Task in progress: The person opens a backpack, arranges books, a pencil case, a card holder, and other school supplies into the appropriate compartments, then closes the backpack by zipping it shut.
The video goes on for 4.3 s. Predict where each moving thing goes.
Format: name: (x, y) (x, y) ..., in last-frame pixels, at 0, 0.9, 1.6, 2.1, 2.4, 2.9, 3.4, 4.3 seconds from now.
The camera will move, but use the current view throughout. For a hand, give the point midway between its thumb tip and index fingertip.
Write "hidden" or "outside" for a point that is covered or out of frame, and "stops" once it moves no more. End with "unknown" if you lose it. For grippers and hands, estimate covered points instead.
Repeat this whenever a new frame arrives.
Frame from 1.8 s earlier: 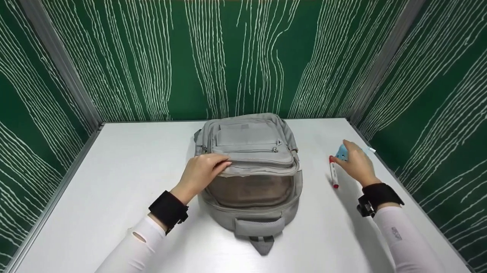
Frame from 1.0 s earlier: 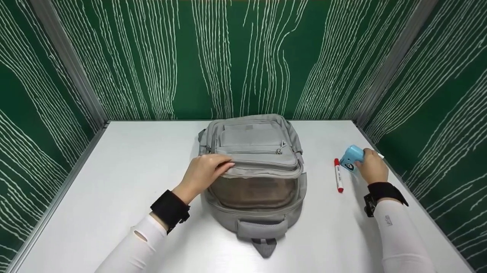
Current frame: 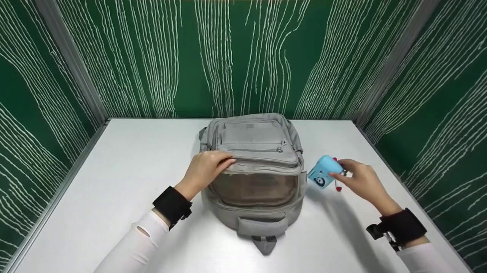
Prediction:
light blue pencil sharpener: (325, 171) (283, 181) (262, 175) (261, 176) (261, 180) (261, 180) hidden hidden
left hand: (244, 157) (246, 148) (245, 151) (245, 151) (245, 153) (245, 161) (244, 176) (221, 146)
right hand: (343, 166) (301, 172) (281, 157) (282, 162) (279, 184) (281, 166) (278, 178) (277, 183)

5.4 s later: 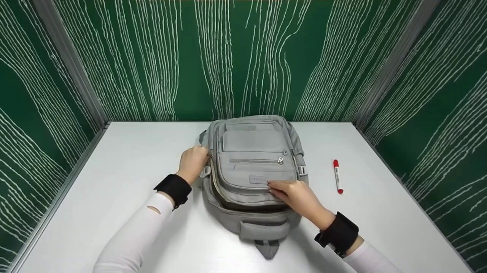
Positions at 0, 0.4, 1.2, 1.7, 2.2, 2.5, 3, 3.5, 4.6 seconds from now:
left hand: (215, 156) (213, 162) (221, 176) (225, 192) (229, 198) (229, 199) (225, 197) (214, 190) (214, 194)
right hand: (279, 187) (279, 187) (278, 187) (279, 187) (302, 184) (304, 187) (298, 192) (285, 205) (255, 205)

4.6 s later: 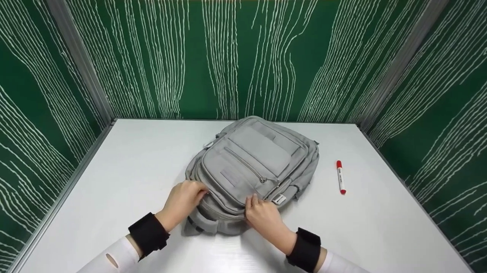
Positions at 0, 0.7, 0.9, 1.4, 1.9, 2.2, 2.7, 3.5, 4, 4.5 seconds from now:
gray backpack: (250, 174) (248, 174) (248, 173) (248, 173) (248, 170) (247, 167) (245, 164) (243, 165) (241, 166) (236, 167)
right hand: (258, 203) (276, 192) (275, 191) (269, 190) (260, 188) (253, 186) (243, 183) (306, 177) (301, 182) (293, 189)

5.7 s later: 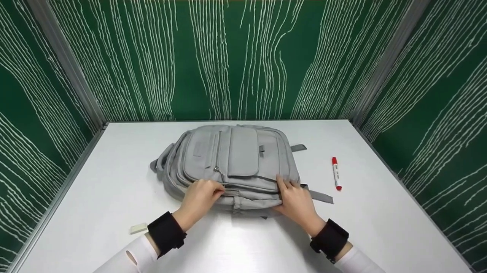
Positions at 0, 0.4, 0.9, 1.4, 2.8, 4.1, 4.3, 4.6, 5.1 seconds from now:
gray backpack: (230, 168) (229, 168) (229, 168) (229, 169) (235, 165) (239, 166) (239, 167) (240, 168) (243, 170)
left hand: (233, 191) (249, 192) (255, 193) (219, 174) (233, 201) (207, 192) (211, 196) (223, 206) (239, 215)
right hand: (284, 189) (283, 190) (283, 190) (283, 191) (302, 171) (249, 193) (256, 192) (270, 190) (287, 184)

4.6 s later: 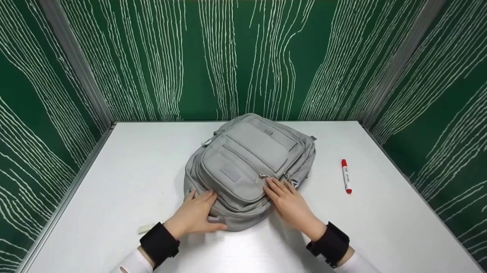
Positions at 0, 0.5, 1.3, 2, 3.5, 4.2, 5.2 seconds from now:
gray backpack: (249, 171) (252, 172) (257, 175) stops
left hand: (231, 208) (248, 218) (275, 223) (279, 181) (254, 165) (254, 165) unknown
right hand: (279, 193) (296, 187) (309, 177) (314, 160) (305, 165) (305, 168) (318, 175)

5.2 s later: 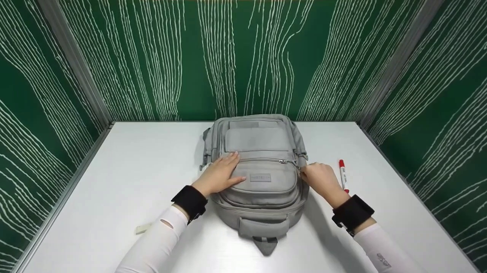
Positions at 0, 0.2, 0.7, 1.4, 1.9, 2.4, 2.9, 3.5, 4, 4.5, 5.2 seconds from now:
gray backpack: (256, 174) (257, 174) (256, 175) (257, 175) (257, 175) (256, 176) (256, 175) (257, 169) (257, 167) (256, 167) (250, 167)
right hand: (316, 175) (316, 181) (314, 196) (296, 205) (295, 204) (295, 204) (297, 200) (298, 198) (299, 198) (298, 197) (305, 196)

